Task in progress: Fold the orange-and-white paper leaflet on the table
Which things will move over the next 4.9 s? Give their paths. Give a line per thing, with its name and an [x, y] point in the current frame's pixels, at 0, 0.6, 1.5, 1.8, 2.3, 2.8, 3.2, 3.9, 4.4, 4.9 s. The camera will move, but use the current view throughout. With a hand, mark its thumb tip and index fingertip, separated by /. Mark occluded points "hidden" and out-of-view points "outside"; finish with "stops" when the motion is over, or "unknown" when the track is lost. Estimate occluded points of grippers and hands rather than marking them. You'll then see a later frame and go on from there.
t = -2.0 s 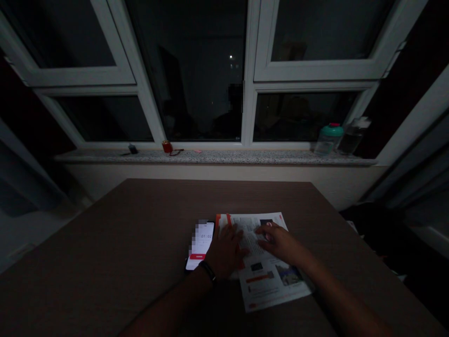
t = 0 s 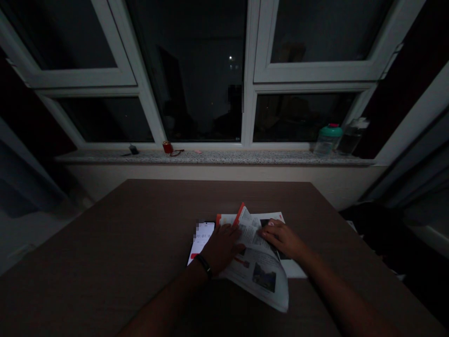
orange-and-white paper leaflet: [251, 257] [241, 262] [241, 262] [240, 261] [238, 258] [235, 249] [236, 250] [235, 244] [234, 240] [236, 239]
left hand: [244, 247]/[244, 234] [247, 252]/[251, 242] [248, 253]/[251, 243] [248, 254]/[251, 243] [249, 248]/[253, 246] [246, 252]/[249, 239] [248, 259]/[249, 238] [247, 254]/[251, 241] stops
right hand: [262, 234]/[260, 238] [258, 236]/[252, 233] [257, 240]/[253, 225] [258, 245]/[251, 224] [256, 243]/[248, 227] [255, 241]/[249, 225] [256, 251]/[248, 227] [255, 251]/[248, 227] [253, 246]/[247, 223] [254, 258]/[247, 225]

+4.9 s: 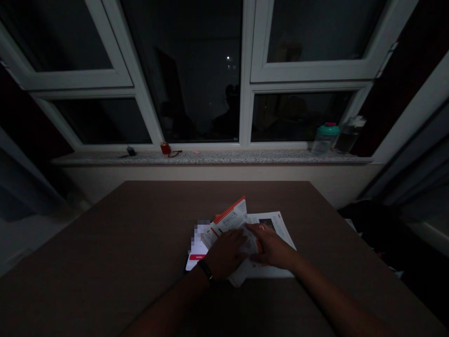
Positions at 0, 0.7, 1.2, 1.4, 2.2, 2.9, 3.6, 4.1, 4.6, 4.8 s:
orange-and-white paper leaflet: [234, 240] [235, 239] [236, 241] [238, 243] [247, 239] [247, 241] [238, 237] stops
small pink eraser: hidden hidden hidden hidden hidden hidden [258, 231] [255, 240] [254, 239] [256, 234]
left hand: [245, 256]/[249, 240] [243, 257]/[249, 238] [246, 259]/[251, 241] [250, 259]/[253, 244] [261, 279]/[264, 252] [258, 271]/[260, 245] [246, 255]/[250, 241] stops
right hand: [253, 258]/[246, 225] [256, 237]/[247, 225] [260, 237]/[249, 229] [258, 233]/[251, 229] [265, 230]/[257, 219] [262, 232]/[254, 224] [256, 238]/[252, 228] [253, 247]/[252, 237] [253, 247]/[252, 236] [254, 240]/[253, 230]

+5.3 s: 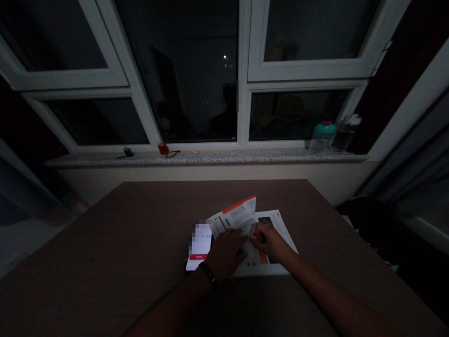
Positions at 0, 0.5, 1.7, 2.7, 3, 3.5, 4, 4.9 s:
small pink eraser: [254, 238] [254, 242] [253, 248] [254, 246] [255, 235] [255, 235] [254, 245] [254, 238]
right hand: [254, 240]/[258, 240] [255, 247]/[258, 246] [253, 254]/[255, 251] [254, 252]/[257, 248] [255, 237]/[258, 237] [255, 239]/[258, 239] [255, 250]/[257, 247] [254, 241]/[256, 240]

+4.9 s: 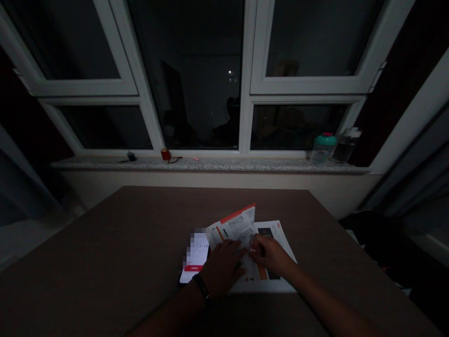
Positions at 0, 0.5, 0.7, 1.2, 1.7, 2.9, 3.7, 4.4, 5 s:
orange-and-white paper leaflet: [235, 246] [235, 246] [235, 247] [233, 250] [232, 251] [233, 252] [231, 259] stops

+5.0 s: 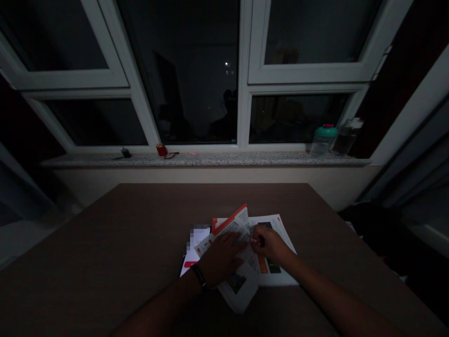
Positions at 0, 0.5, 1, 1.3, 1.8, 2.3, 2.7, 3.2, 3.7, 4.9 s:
orange-and-white paper leaflet: [232, 256] [230, 260] [230, 260] [230, 260] [229, 263] [229, 264] [229, 264] [226, 269] stops

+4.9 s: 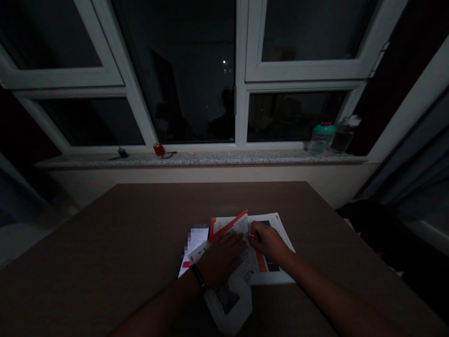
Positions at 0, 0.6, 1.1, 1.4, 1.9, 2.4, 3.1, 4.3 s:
orange-and-white paper leaflet: [226, 270] [226, 273] [225, 277] [225, 276] [225, 277] [225, 281] [225, 281] [224, 285]
small pink eraser: [252, 235] [251, 235] [250, 246] [251, 237] [251, 236] [252, 239] [253, 236] [251, 251]
left hand: [239, 260]/[248, 244] [241, 262]/[248, 246] [242, 266]/[251, 247] [242, 265]/[249, 246] [242, 266]/[249, 244] [243, 266]/[251, 247] [243, 266]/[250, 245] [242, 271]/[251, 250]
right hand: [253, 237]/[254, 238] [253, 238]/[254, 239] [252, 248]/[253, 248] [254, 239]/[254, 240] [254, 238]/[254, 238] [253, 241]/[254, 241] [254, 238]/[255, 239] [253, 255]/[257, 255]

